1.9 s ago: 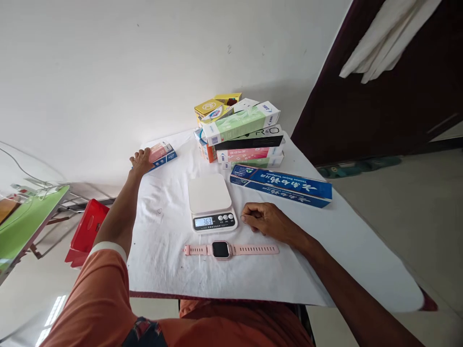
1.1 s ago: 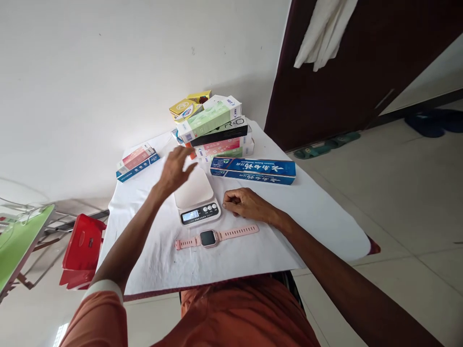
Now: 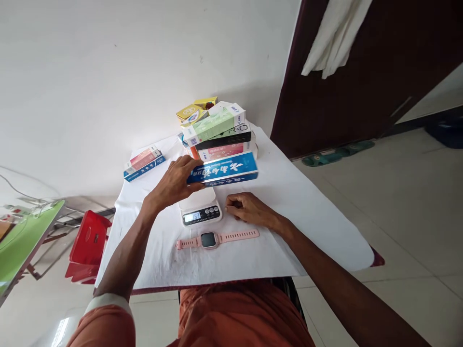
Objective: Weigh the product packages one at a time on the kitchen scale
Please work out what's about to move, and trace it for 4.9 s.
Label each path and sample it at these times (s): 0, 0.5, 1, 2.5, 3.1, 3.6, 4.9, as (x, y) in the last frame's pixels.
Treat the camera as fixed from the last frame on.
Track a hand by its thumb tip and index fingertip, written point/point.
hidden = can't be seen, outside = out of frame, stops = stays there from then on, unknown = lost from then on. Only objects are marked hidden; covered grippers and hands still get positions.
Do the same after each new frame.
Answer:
blue toothpaste box: (218, 172) (192, 189) (144, 176) stops
green and white toothpaste box: (214, 124) (214, 124) (214, 124) (214, 124) (211, 120) (194, 163) (188, 188)
left hand: (204, 184)/(207, 167) (186, 197)/(186, 182) (171, 186)/(165, 169) (160, 168)/(154, 155) (212, 136)/(204, 121) (190, 177)/(185, 159) (188, 196)/(183, 180)
right hand: (227, 211)/(232, 214) (224, 209)/(231, 213) (224, 210)/(231, 214) (224, 209)/(230, 214) (229, 210)/(233, 213) (228, 210)/(233, 213) (226, 191)/(230, 195)

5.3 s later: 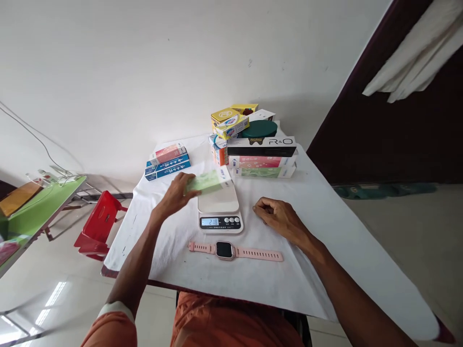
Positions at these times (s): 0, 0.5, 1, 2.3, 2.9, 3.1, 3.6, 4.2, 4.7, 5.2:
green and white toothpaste box: (203, 181) (171, 156) stops
black and white R&O box: (262, 147) (262, 147) (262, 147) (269, 144) (215, 192) (215, 194) (215, 195) (169, 174) stops
left hand: (198, 190)/(197, 178) (168, 164)/(167, 156) (238, 168)/(236, 154) (250, 154)/(256, 136) (204, 200)/(206, 188) (207, 202)/(206, 181) (215, 205)/(214, 183) (169, 180)/(167, 172) (190, 169)/(187, 157) (250, 160)/(249, 151)

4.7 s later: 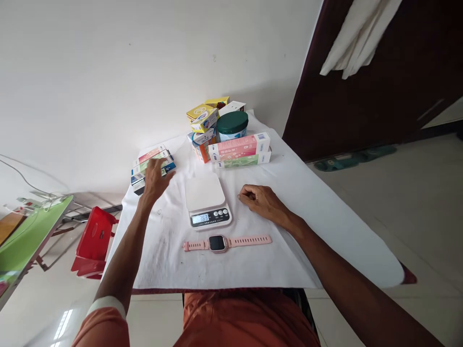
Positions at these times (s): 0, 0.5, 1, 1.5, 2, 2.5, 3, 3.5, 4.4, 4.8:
pink and white toothpaste box: (239, 147) (241, 145) (217, 159) (205, 186) (204, 184) (204, 184) (147, 177) stops
green and white toothpaste box: (241, 160) (241, 160) (241, 160) (241, 160) (241, 160) (241, 160) (241, 160) (241, 160) (239, 163) (196, 187)
left hand: (173, 173)/(168, 161) (228, 154)/(226, 146) (202, 163)/(201, 157) (193, 185)/(192, 182) (177, 174)/(169, 159) (201, 193)/(197, 179) (148, 182)/(145, 172) (209, 171)/(208, 153) (223, 165)/(220, 157) (182, 191)/(181, 185)

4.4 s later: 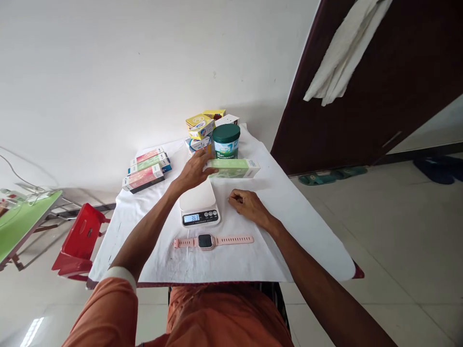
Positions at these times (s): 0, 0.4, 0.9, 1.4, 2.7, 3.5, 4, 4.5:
green and white toothpaste box: (230, 168) (190, 187) (193, 188) (197, 189) (146, 184) stops
yellow soap box: (200, 125) (200, 125) (200, 125) (200, 125) (199, 125) (193, 173) (196, 190) (197, 190)
left hand: (216, 168)/(214, 161) (178, 190)/(177, 184) (170, 193)/(163, 179) (192, 195)/(190, 184) (208, 131)/(188, 123) (197, 181)/(192, 166) (189, 186)/(182, 171) (198, 197)/(193, 180)

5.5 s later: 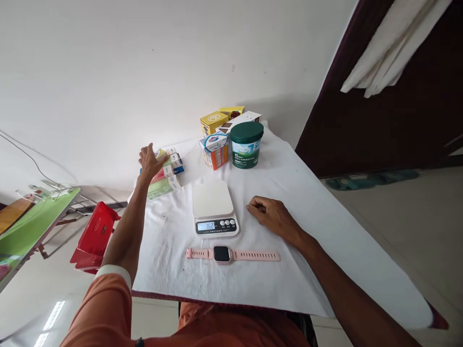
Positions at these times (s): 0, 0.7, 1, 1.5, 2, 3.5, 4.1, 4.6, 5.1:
white and blue soap box: (214, 142) (208, 140) (205, 179) (210, 194) (152, 173) stops
dark green lidded tub: (246, 145) (246, 145) (246, 145) (246, 145) (246, 145) (246, 145) (251, 144) (214, 163) (202, 179)
left hand: (171, 157)/(157, 145) (212, 147)/(204, 140) (210, 186)/(202, 172) (216, 204)/(209, 188) (208, 201)/(196, 176) (215, 168)/(208, 145) (264, 141)/(245, 121) (222, 162)/(201, 133) (212, 185)/(186, 154)

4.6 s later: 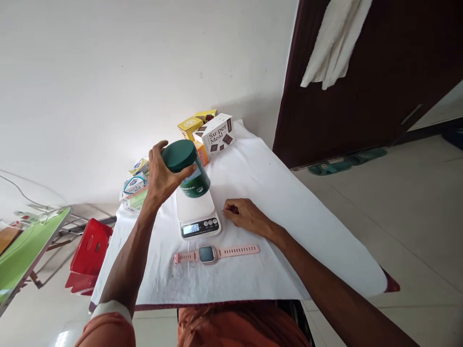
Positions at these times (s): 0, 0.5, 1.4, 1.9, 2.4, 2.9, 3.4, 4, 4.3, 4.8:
dark green lidded tub: (187, 169) (177, 185) (179, 186) (131, 212) (126, 210) stops
orange wrapped soap pack: (202, 153) (202, 153) (202, 153) (202, 153) (202, 153) (196, 157) (182, 166) (187, 191) stops
left hand: (193, 167)/(170, 143) (187, 189)/(160, 163) (190, 191)/(166, 177) (142, 210)/(120, 206) (139, 204)/(95, 200) (199, 158)/(187, 151) (182, 170)/(170, 162) (186, 198)/(176, 180) (157, 220)/(163, 209) (157, 243)/(161, 230)
right hand: (224, 211)/(229, 218) (222, 213)/(228, 219) (215, 212)/(230, 222) (216, 213)/(230, 222) (217, 212)/(230, 221) (221, 210)/(230, 218) (222, 210)/(230, 217) (219, 211)/(229, 219) (218, 212)/(229, 221) (219, 216)/(232, 224)

